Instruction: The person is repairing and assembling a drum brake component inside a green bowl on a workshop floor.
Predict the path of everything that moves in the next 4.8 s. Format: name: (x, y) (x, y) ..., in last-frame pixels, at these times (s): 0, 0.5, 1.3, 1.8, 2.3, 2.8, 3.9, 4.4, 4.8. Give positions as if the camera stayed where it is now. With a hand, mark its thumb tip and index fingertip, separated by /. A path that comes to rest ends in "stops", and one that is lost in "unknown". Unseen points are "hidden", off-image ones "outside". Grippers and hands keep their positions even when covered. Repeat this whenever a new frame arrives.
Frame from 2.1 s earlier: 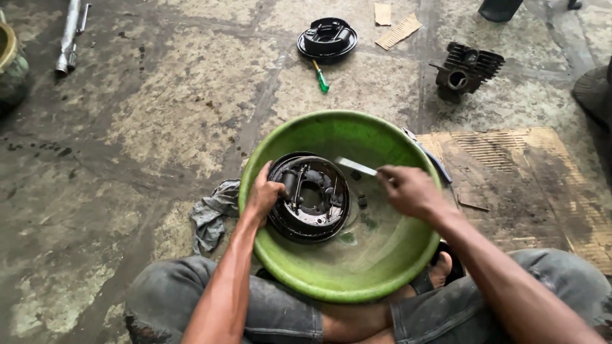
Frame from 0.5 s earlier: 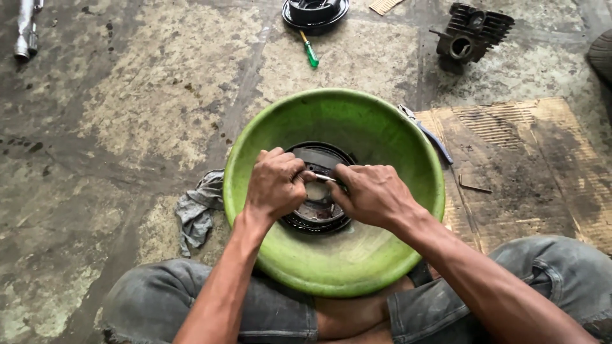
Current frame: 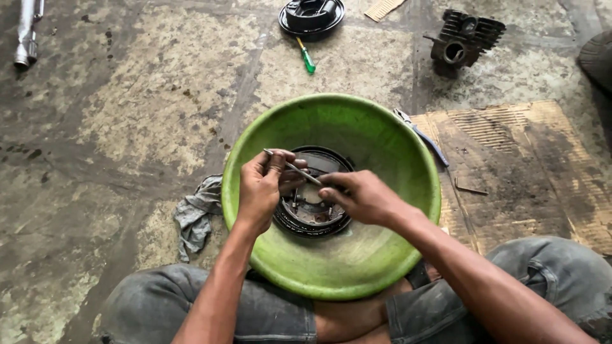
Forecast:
green-handled screwdriver: (306, 175) (287, 176) (276, 172) (281, 174) (266, 170) (267, 180) (276, 173) (266, 178) (266, 180)
blue-handled pliers: (421, 136) (416, 131) (343, 148) (335, 170) (413, 102) (441, 156) stops
left hand: (279, 154)/(290, 154) (254, 149)/(266, 153) (257, 149)/(267, 149) (260, 148)/(270, 151) (236, 148)/(242, 130) (246, 153)/(231, 120) (307, 180)/(305, 172) (310, 186)/(312, 181) (307, 190)/(316, 171)
right hand: (321, 195)/(321, 183) (422, 159)/(430, 150) (376, 167)/(370, 169) (368, 172)/(361, 170) (436, 130)/(430, 116) (442, 130)/(441, 120) (329, 181)/(326, 166) (327, 189)/(321, 176) (327, 186)/(322, 174)

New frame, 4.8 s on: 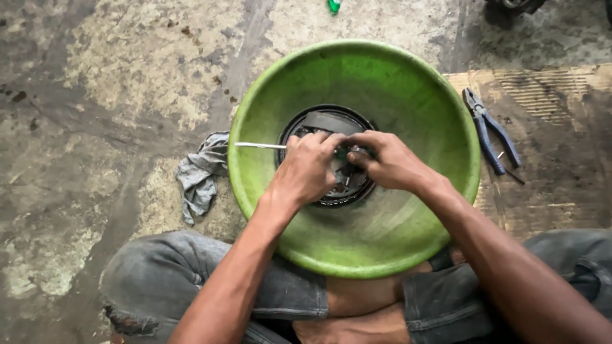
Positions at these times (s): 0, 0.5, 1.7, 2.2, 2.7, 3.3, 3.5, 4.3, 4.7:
green-handled screwdriver: (279, 146) (334, 151) (358, 142) (350, 148) (371, 145) (346, 122) (343, 123) (337, 141) (343, 139)
black drum brake backing plate: (331, 156) (331, 156) (332, 155) (329, 152) (330, 161) (329, 165) stops
curved brake shoe: (337, 189) (337, 189) (337, 189) (330, 180) (327, 189) (325, 192) (323, 192) (330, 196) (350, 205)
curved brake shoe: (333, 122) (333, 122) (333, 122) (333, 122) (333, 122) (336, 130) (335, 130) (333, 132) (338, 134)
left hand: (327, 161)/(339, 139) (306, 150)/(304, 157) (314, 143)/(291, 137) (320, 165)/(288, 129) (301, 162)/(293, 144) (302, 176)/(273, 146) (300, 177)/(276, 152) (326, 223)/(318, 198) (339, 223)/(332, 207)
right hand: (351, 157)/(346, 142) (357, 157)/(348, 142) (368, 149)/(382, 133) (362, 154)/(372, 145) (387, 151)/(398, 133) (349, 155)/(364, 137) (353, 154)/(366, 143) (352, 157)/(363, 135) (358, 157)/(370, 136)

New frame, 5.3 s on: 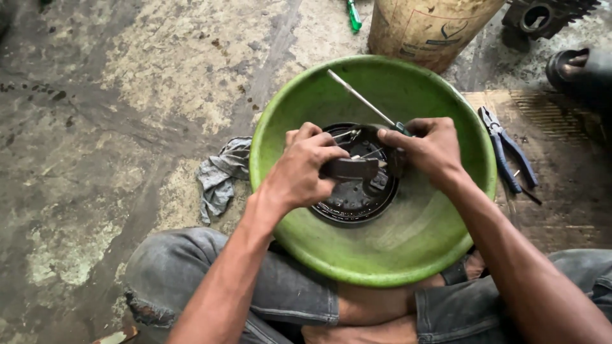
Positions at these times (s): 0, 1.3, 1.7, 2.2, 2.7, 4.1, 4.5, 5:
green-handled screwdriver: (378, 113) (387, 132) (398, 138) (395, 142) (391, 138) (393, 133) (398, 114) (391, 120)
curved brake shoe: (348, 169) (299, 106) (322, 122) (326, 148) (329, 165) (342, 176) (326, 154) (317, 150)
curved brake shoe: (384, 143) (344, 99) (362, 110) (360, 116) (363, 133) (384, 166) (389, 142) (379, 148)
long brake return spring: (342, 135) (315, 121) (320, 122) (326, 123) (318, 130) (359, 145) (356, 138) (344, 136)
left hand: (326, 179)/(344, 160) (303, 110)/(306, 117) (333, 130)/(325, 131) (344, 156)/(331, 142) (333, 175)/(334, 150) (359, 183)/(346, 152) (334, 158)/(314, 153) (319, 145)/(317, 139)
right hand: (383, 135)/(392, 139) (390, 144)/(399, 136) (399, 149)/(408, 141) (398, 154)/(405, 146) (396, 154)/(404, 146) (382, 158)/(396, 154) (388, 150)/(402, 140) (372, 153)/(383, 147)

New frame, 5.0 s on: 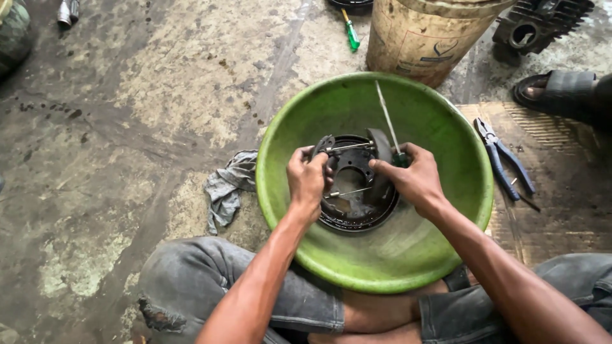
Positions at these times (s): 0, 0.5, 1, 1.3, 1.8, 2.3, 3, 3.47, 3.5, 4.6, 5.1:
green-handled screwdriver: (392, 132) (381, 147) (370, 158) (358, 150) (341, 135) (325, 138) (324, 142) (332, 134) (332, 134) (367, 129) (449, 123)
curved brake shoe: (322, 161) (317, 161) (315, 165) (316, 166) (308, 162) (308, 162) (315, 178) (317, 179) (317, 179) (309, 165) (340, 165)
curved brake shoe: (381, 158) (367, 166) (363, 167) (364, 168) (358, 164) (358, 165) (358, 165) (357, 166) (357, 166) (361, 156) (408, 154)
long brake return spring: (348, 147) (338, 149) (334, 146) (335, 147) (326, 145) (329, 148) (331, 151) (329, 150) (330, 150) (332, 145) (372, 142)
left hand: (324, 155)/(322, 150) (318, 155)/(313, 153) (309, 148)/(315, 151) (310, 148)/(314, 151) (302, 147)/(305, 151) (303, 149)/(306, 151) (304, 148)/(309, 157) (299, 145)/(313, 162) (298, 146)/(313, 162) (310, 149)/(310, 150) (344, 156)/(346, 143)
right hand: (375, 163)/(385, 157) (397, 160)/(400, 160) (385, 175)/(382, 157) (381, 148)/(374, 139) (360, 130)/(350, 124) (342, 113)/(349, 119) (340, 112)/(349, 122) (349, 114)/(345, 115) (351, 113)/(347, 115) (355, 166)/(374, 156) (402, 162)/(423, 155)

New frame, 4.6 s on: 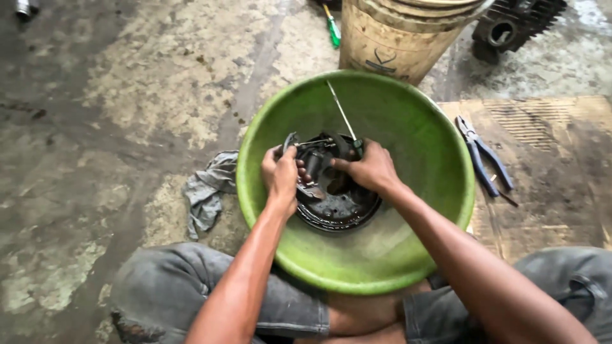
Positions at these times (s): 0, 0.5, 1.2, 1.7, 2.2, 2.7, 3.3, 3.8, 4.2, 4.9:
green-handled screwdriver: (348, 126) (425, 120) (423, 126) (427, 113) (432, 114) (454, 109) (443, 108) (422, 115) (435, 112) (449, 106)
curved brake shoe: (292, 162) (323, 163) (308, 160) (311, 174) (293, 150) (260, 140) (316, 154) (330, 147) (345, 140) (345, 140)
curved brake shoe: (342, 153) (387, 150) (371, 151) (371, 148) (373, 144) (390, 139) (389, 148) (372, 150) (382, 154) (385, 147)
long brake return spring: (314, 142) (353, 138) (328, 132) (324, 132) (367, 157) (385, 151) (379, 156) (362, 162) (336, 149) (298, 166)
left hand: (292, 147)/(292, 147) (325, 152)/(327, 140) (299, 145)/(307, 140) (302, 143)/(307, 136) (282, 142)/(285, 137) (237, 120)/(244, 121) (286, 138)/(288, 132) (362, 179)/(362, 179) (324, 159)/(324, 157) (357, 172)/(347, 158)
right hand: (336, 162)/(355, 153) (381, 158)/(401, 151) (377, 156)/(401, 151) (377, 155)/(399, 148) (379, 155)/(402, 150) (391, 146)/(416, 145) (385, 154)/(409, 155) (371, 164)/(396, 160) (390, 154)/(415, 149) (397, 151)/(423, 143)

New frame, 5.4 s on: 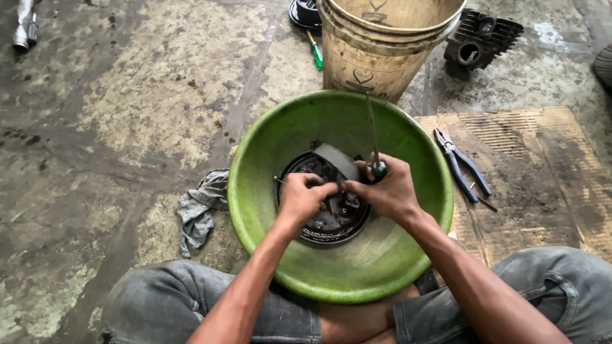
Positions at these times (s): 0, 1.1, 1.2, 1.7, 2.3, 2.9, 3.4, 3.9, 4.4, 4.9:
green-handled screwdriver: (374, 141) (413, 126) (404, 129) (384, 139) (423, 129) (436, 139) (427, 132) (422, 128) (374, 153) (369, 150)
curved brake shoe: (322, 158) (322, 158) (322, 158) (322, 158) (322, 158) (322, 158) (322, 158) (322, 158) (329, 168) (333, 169)
curved brake shoe: (339, 162) (362, 160) (356, 164) (352, 184) (365, 158) (372, 149) (364, 156) (385, 169) (371, 186) (373, 193)
long brake return spring: (280, 180) (277, 177) (276, 177) (277, 180) (279, 177) (284, 179) (282, 177) (297, 189) hidden hidden
left hand: (333, 186)/(330, 191) (328, 167)/(318, 155) (335, 170)/(324, 156) (329, 178)/(324, 167) (320, 170)/(310, 144) (335, 186)/(334, 183) (323, 177)/(323, 173) (310, 184)/(306, 175) (339, 171)/(332, 159) (345, 179)/(337, 167)
right hand: (347, 182)/(366, 178) (373, 159)/(397, 158) (367, 165)/(389, 161) (352, 179)/(373, 174) (370, 156)/(392, 162) (381, 150)/(399, 158) (375, 156)/(395, 161) (386, 166)/(404, 171) (378, 183)/(380, 178) (378, 186)/(381, 180)

